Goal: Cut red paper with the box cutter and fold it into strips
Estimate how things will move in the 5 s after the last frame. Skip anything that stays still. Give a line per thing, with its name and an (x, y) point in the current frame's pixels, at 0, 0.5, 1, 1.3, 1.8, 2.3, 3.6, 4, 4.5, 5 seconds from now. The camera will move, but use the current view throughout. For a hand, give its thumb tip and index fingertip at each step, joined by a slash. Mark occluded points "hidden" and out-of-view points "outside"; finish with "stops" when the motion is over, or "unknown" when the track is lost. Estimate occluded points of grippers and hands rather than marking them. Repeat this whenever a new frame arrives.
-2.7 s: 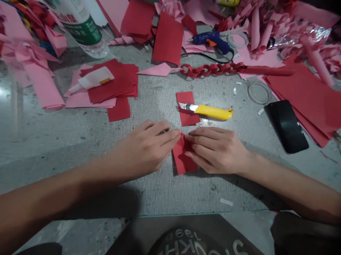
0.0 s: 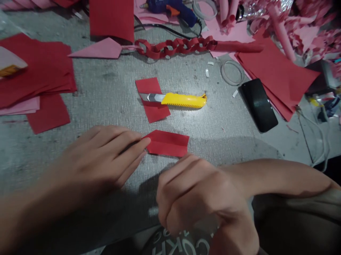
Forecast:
red paper strip with folded pointed ends: (167, 143) (166, 144) (160, 137) (156, 136) (139, 143) (142, 151) (139, 155) (142, 155) stops
left hand: (138, 154)/(150, 144) (138, 152)/(151, 144) (133, 157)/(140, 146) (141, 164)/(140, 153) (134, 148)/(129, 151) (133, 137)/(132, 133) (132, 140)/(143, 137) (131, 148)/(146, 146) (127, 149)/(141, 147) (127, 152)/(144, 148)
right hand: outside/(190, 237) outside/(176, 242) (152, 175)/(165, 171) (153, 167)/(151, 154) (148, 188)/(142, 172) (151, 171)/(143, 157) (153, 167)/(144, 162) (154, 162)/(146, 161) (158, 154)/(151, 160) (157, 154)/(151, 159)

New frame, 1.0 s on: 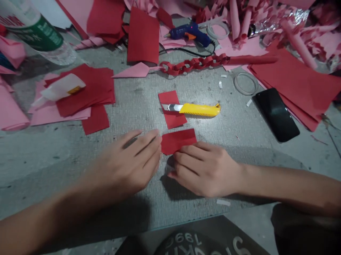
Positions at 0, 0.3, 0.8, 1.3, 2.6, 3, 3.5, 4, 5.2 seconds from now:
red paper strip with folded pointed ends: (178, 141) (174, 140) (161, 145) (162, 152) (161, 156) (163, 156) (164, 156) (165, 156) (168, 158)
left hand: (154, 157)/(160, 148) (161, 164)/(160, 155) (157, 149)/(152, 152) (155, 140)/(154, 137) (156, 142)/(165, 140) (154, 149)/(167, 148) (150, 150)/(162, 149) (150, 153)/(164, 150) (152, 155)/(164, 155)
right hand: (171, 175)/(181, 173) (171, 168)/(169, 156) (168, 186)/(161, 171) (169, 171)/(162, 158) (172, 167)/(164, 162) (173, 163)/(165, 162) (176, 156)/(170, 161) (176, 156)/(170, 161) (183, 154)/(169, 156)

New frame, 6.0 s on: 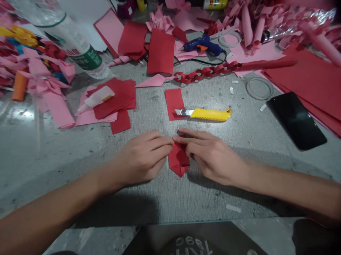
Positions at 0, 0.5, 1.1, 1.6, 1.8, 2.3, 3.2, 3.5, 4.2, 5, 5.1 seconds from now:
red paper strip with folded pointed ends: (179, 157) (179, 157) (178, 157) (172, 157) (174, 155) (182, 152) (183, 154) stops
left hand: (168, 151)/(172, 153) (166, 157)/(164, 161) (167, 147)/(171, 145) (164, 145)/(171, 146) (166, 147)/(171, 146) (171, 154)/(173, 149) (171, 155)/(177, 146) (170, 156)/(176, 149) (166, 159)/(175, 151) (171, 157)/(178, 148) (171, 157)/(177, 148)
right hand: (197, 155)/(186, 161) (197, 153)/(188, 162) (196, 152)/(188, 161) (197, 153)/(188, 162) (195, 147)/(184, 150) (189, 147)/(179, 144) (190, 147)/(180, 145) (188, 148)/(179, 144) (188, 152)/(178, 150) (188, 154)/(176, 149) (188, 155)/(177, 151)

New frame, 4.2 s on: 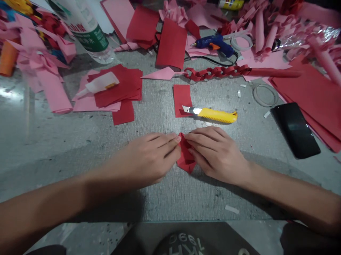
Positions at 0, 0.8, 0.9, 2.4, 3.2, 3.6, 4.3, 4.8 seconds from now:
left hand: (170, 156)/(179, 148) (174, 155)/(182, 146) (175, 155)/(181, 145) (176, 151)/(182, 142) (175, 151)/(182, 142) (175, 149)/(182, 140) (172, 151)/(182, 142) (170, 146)/(183, 141)
right hand: (192, 150)/(183, 148) (193, 153)/(181, 147) (192, 154)/(182, 149) (197, 151)/(186, 149) (195, 154)/(184, 152) (195, 154)/(185, 152) (196, 154)/(186, 151) (198, 154)/(190, 155)

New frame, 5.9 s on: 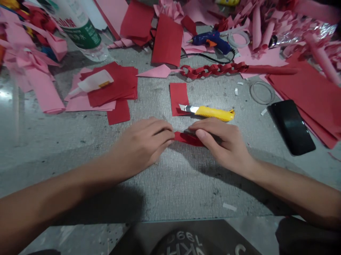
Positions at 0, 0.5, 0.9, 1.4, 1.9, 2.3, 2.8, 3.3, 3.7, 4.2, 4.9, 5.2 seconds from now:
red paper strip with folded pointed ends: (188, 139) (184, 124) (181, 125) (182, 134) (185, 147) (186, 142) (185, 145) (185, 136) (184, 139) (183, 147) (184, 148) (186, 141)
left hand: (171, 139)/(172, 138) (169, 128)/(167, 127) (172, 134)/(164, 128) (171, 137)/(172, 128) (178, 152)/(180, 151) (176, 147)/(176, 147) (175, 146)/(176, 149) (174, 140)/(174, 146) (174, 140)/(170, 147) (175, 149)/(172, 154) (174, 149)/(163, 159) (170, 142)/(153, 157)
right hand: (197, 133)/(188, 133) (199, 134)/(198, 123) (197, 136)/(195, 134) (194, 139)/(191, 126) (190, 152)/(184, 150) (191, 146)/(189, 148) (190, 150)/(188, 151) (193, 141)/(192, 149) (191, 144)/(193, 154) (190, 150)/(191, 158) (190, 151)/(195, 157) (193, 150)/(209, 161)

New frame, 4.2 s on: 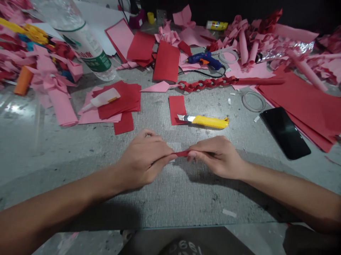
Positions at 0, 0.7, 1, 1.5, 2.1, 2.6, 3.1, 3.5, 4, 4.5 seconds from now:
red paper strip with folded pointed ends: (182, 154) (182, 154) (184, 147) (183, 160) (185, 167) (182, 164) (152, 104) (134, 62) (91, 52) (171, 97)
left hand: (174, 155)/(172, 160) (173, 155)/(164, 165) (169, 149)/(154, 163) (173, 161)/(158, 172) (178, 170)/(166, 175) (173, 166)/(167, 171) (143, 120)/(150, 133) (125, 75)/(125, 93) (81, 66)/(86, 69) (157, 107)/(162, 105)
right hand: (187, 156)/(189, 164) (187, 157)/(193, 162) (190, 156)/(206, 166) (195, 165)/(209, 173) (187, 179)/(201, 180) (191, 171)/(200, 178) (194, 157)/(200, 170) (188, 161)/(197, 169) (187, 157)/(196, 168) (186, 159)/(202, 167)

